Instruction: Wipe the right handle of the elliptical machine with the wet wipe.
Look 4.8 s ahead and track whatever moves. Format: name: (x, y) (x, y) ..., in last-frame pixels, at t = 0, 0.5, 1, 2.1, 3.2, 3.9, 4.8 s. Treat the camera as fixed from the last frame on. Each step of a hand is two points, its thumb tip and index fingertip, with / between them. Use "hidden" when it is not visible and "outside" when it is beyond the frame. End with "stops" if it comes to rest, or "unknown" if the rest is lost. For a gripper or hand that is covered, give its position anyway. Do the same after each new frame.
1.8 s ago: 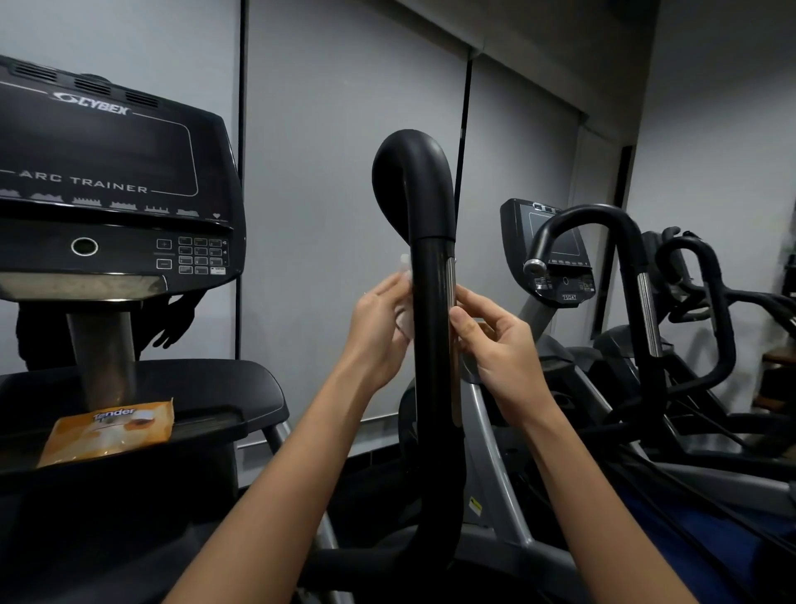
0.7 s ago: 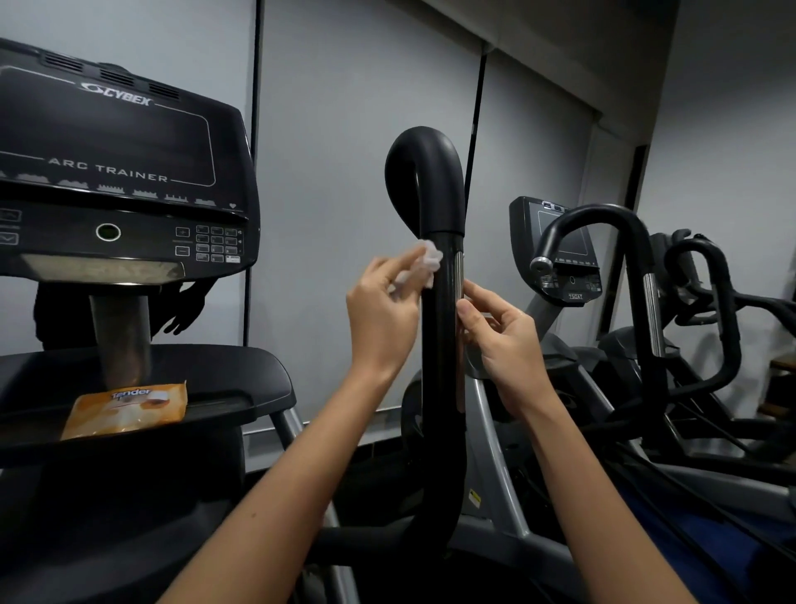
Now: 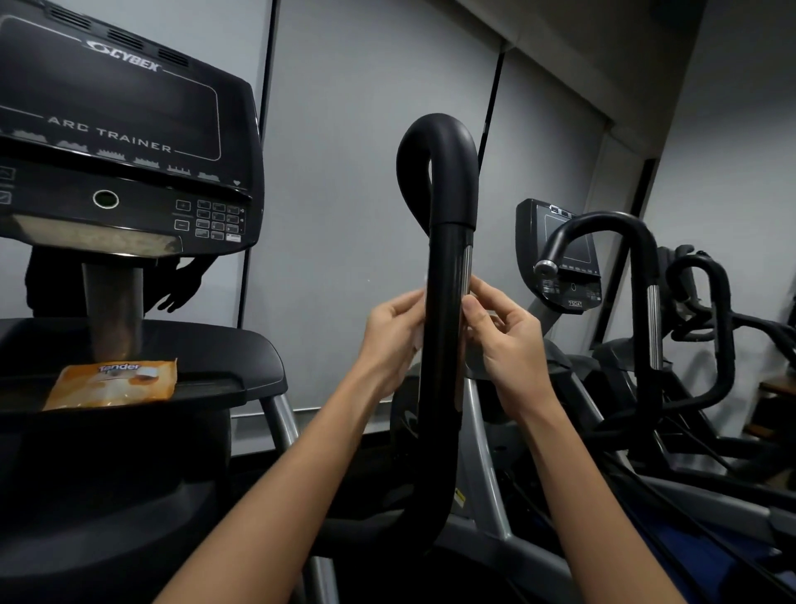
white wet wipe: (434, 267) (436, 268) (437, 270) (423, 252) (437, 272) (433, 257) (449, 267)
left hand: (435, 294)/(450, 289) (434, 319)/(449, 316) (441, 278)/(441, 255) (424, 259)/(435, 255) (435, 287)/(433, 255) (432, 270)/(435, 247) (396, 270)/(397, 240)
right hand: (463, 297)/(461, 268) (461, 297)/(461, 269) (463, 298)/(460, 271) (463, 298)/(459, 271) (463, 299)/(462, 272) (463, 297)/(462, 270) (465, 270)/(463, 256)

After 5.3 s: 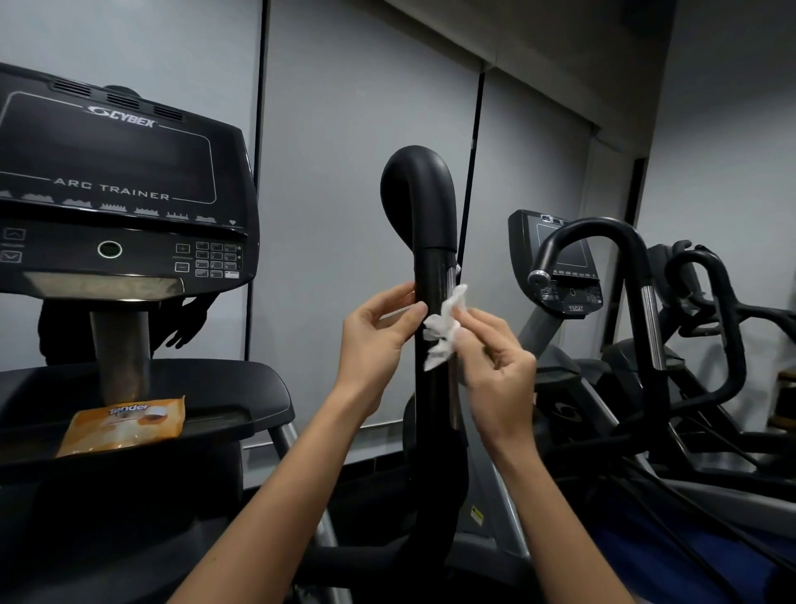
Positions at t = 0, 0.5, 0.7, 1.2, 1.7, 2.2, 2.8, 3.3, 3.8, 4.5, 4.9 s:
white wet wipe: (444, 326) (462, 299) (448, 301) (449, 304) (453, 331) (449, 315) (446, 297) (463, 311) (447, 272) (461, 284) (450, 267)
left hand: (424, 306)/(423, 282) (426, 309)/(423, 281) (425, 309)/(424, 283) (425, 308)/(425, 284) (418, 304)/(422, 286) (417, 281)/(423, 267) stops
right hand: (458, 327)/(454, 303) (456, 287)/(451, 277) (450, 311)/(443, 300) (443, 323)/(440, 303) (452, 333)/(452, 307) (444, 327)/(441, 315) (440, 315)/(438, 299) (450, 302)/(434, 300) (439, 289)/(439, 272) (451, 276)/(429, 275) (464, 267)/(453, 247)

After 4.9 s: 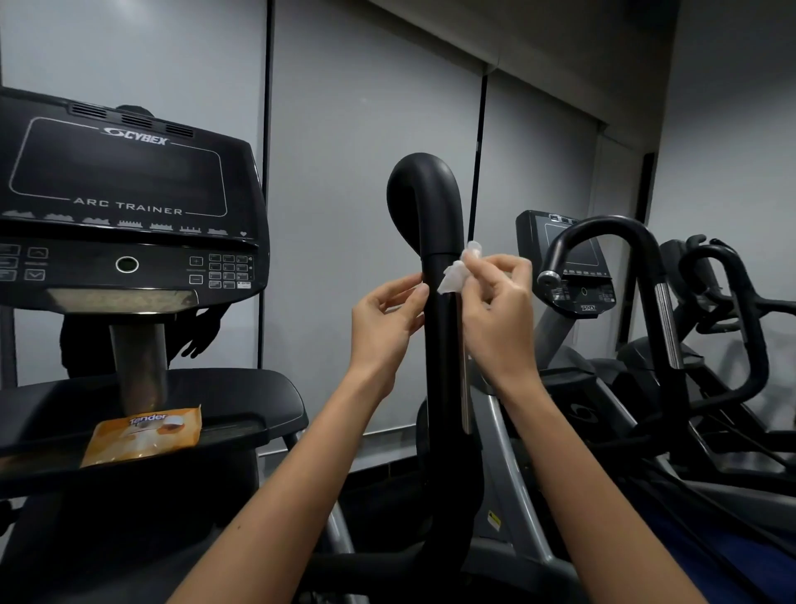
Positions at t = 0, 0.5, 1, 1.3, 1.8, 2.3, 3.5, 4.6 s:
white wet wipe: (458, 271) (438, 279) (424, 306) (414, 263) (418, 271) (418, 308) (461, 281) (471, 292)
left hand: (426, 287)/(429, 276) (433, 303)/(417, 250) (421, 319)/(416, 310) (415, 263)/(417, 250) (419, 271)/(428, 265) (424, 311)/(426, 292) (437, 277)/(451, 240) (428, 228)/(418, 218)
right hand: (472, 272)/(460, 252) (453, 295)/(479, 245) (464, 286)/(469, 258) (461, 290)/(457, 262) (459, 294)/(456, 264) (459, 292)/(455, 264) (476, 278)/(468, 248) (463, 278)/(452, 285)

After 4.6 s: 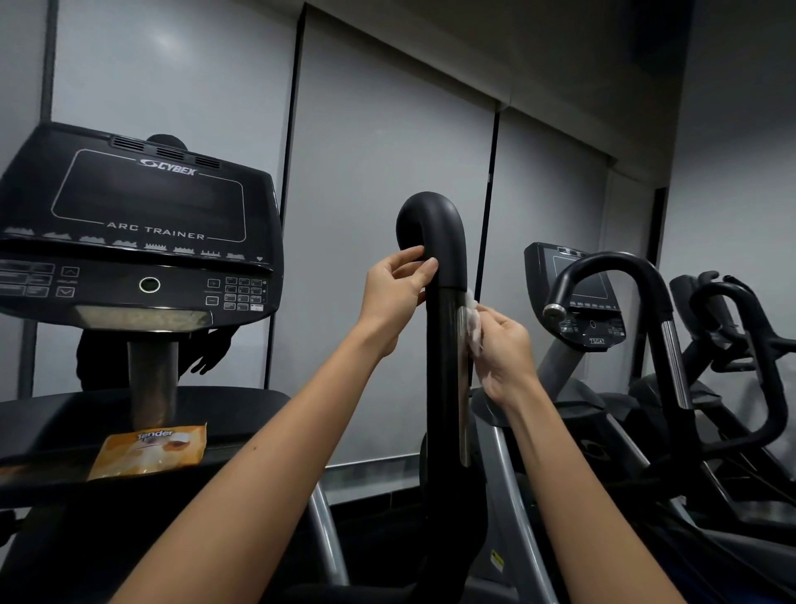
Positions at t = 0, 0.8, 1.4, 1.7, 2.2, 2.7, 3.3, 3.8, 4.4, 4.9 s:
white wet wipe: (473, 325) (457, 253) (448, 191) (437, 191) (455, 237) (437, 197) (443, 195) (457, 215) (475, 242) (472, 288)
left hand: (433, 262)/(424, 252) (420, 240)/(416, 238) (434, 230)/(420, 218) stops
right hand: (466, 311)/(455, 317) (452, 247)/(451, 235) (443, 183)/(444, 188) (431, 190)/(428, 199) (464, 242)/(449, 244) (435, 184)/(429, 182) (439, 200)/(430, 208) (465, 212)/(448, 215) (468, 234)/(470, 232) (465, 262)/(466, 256)

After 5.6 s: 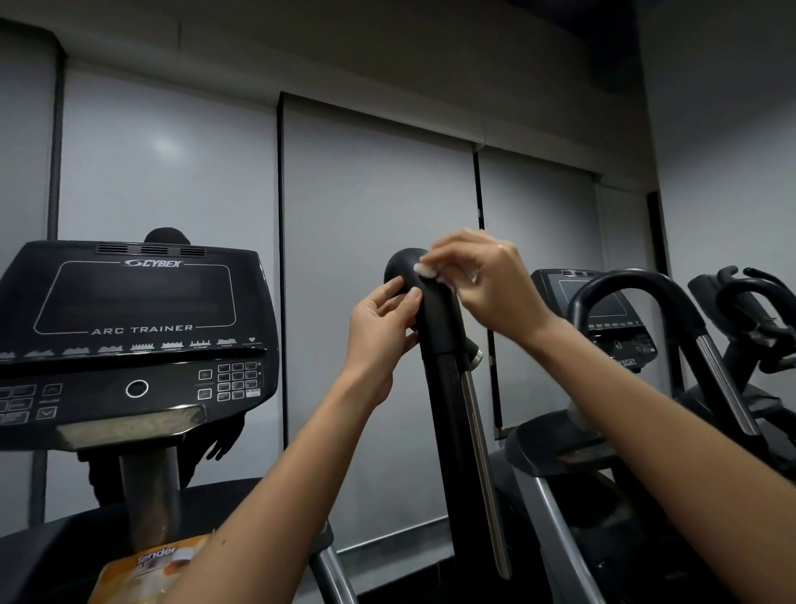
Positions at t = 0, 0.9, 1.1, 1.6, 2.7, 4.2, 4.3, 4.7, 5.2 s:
white wet wipe: (428, 270) (425, 243) (433, 260) (444, 328) (423, 313) (447, 301) (455, 336) (434, 325) (450, 299)
left hand: (419, 290)/(407, 276) (418, 288)/(407, 274) (418, 290)/(407, 277) (438, 317)/(417, 285) (413, 310)/(413, 288) (445, 308)/(454, 298) (449, 344)/(460, 331) (413, 321)/(432, 316) (441, 292)/(443, 285)
right hand: (433, 264)/(423, 262) (432, 251)/(421, 242) (446, 261)/(426, 256) (473, 343)/(493, 286) (454, 315)/(450, 282) (469, 307)/(446, 287) stops

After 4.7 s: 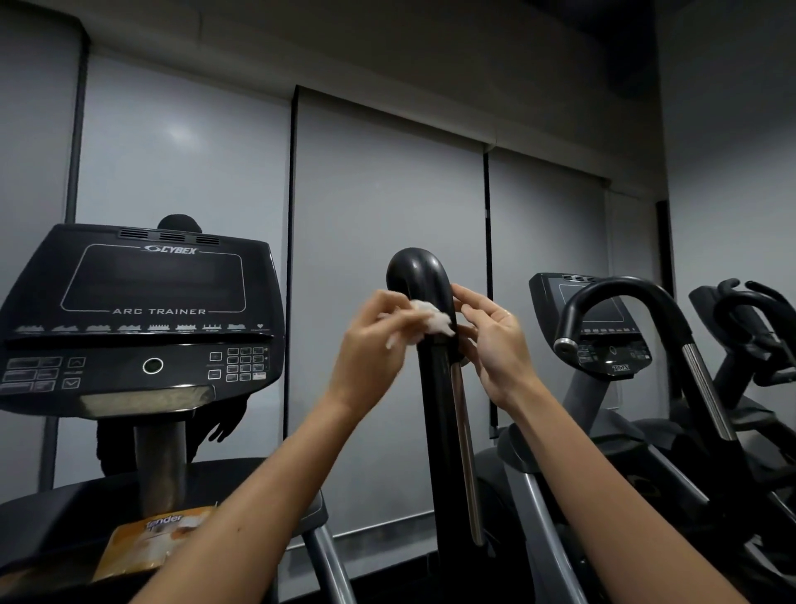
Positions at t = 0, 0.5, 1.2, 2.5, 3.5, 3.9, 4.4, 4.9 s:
white wet wipe: (429, 319) (445, 297) (388, 290) (409, 328) (386, 280) (388, 269) (390, 255) (412, 263)
left hand: (410, 315)/(428, 310) (436, 290)/(439, 283) (390, 279)/(393, 296) (406, 319)/(419, 331) (387, 270)/(387, 270) (443, 337)/(434, 340) (393, 256)/(391, 253) (409, 288)/(418, 277)
right hand: (463, 305)/(442, 284) (461, 303)/(442, 288) (434, 248)/(421, 266) (430, 249)/(430, 276) (428, 250)/(430, 274) (429, 250)/(431, 275) (429, 251)/(416, 274) (435, 252)/(414, 271)

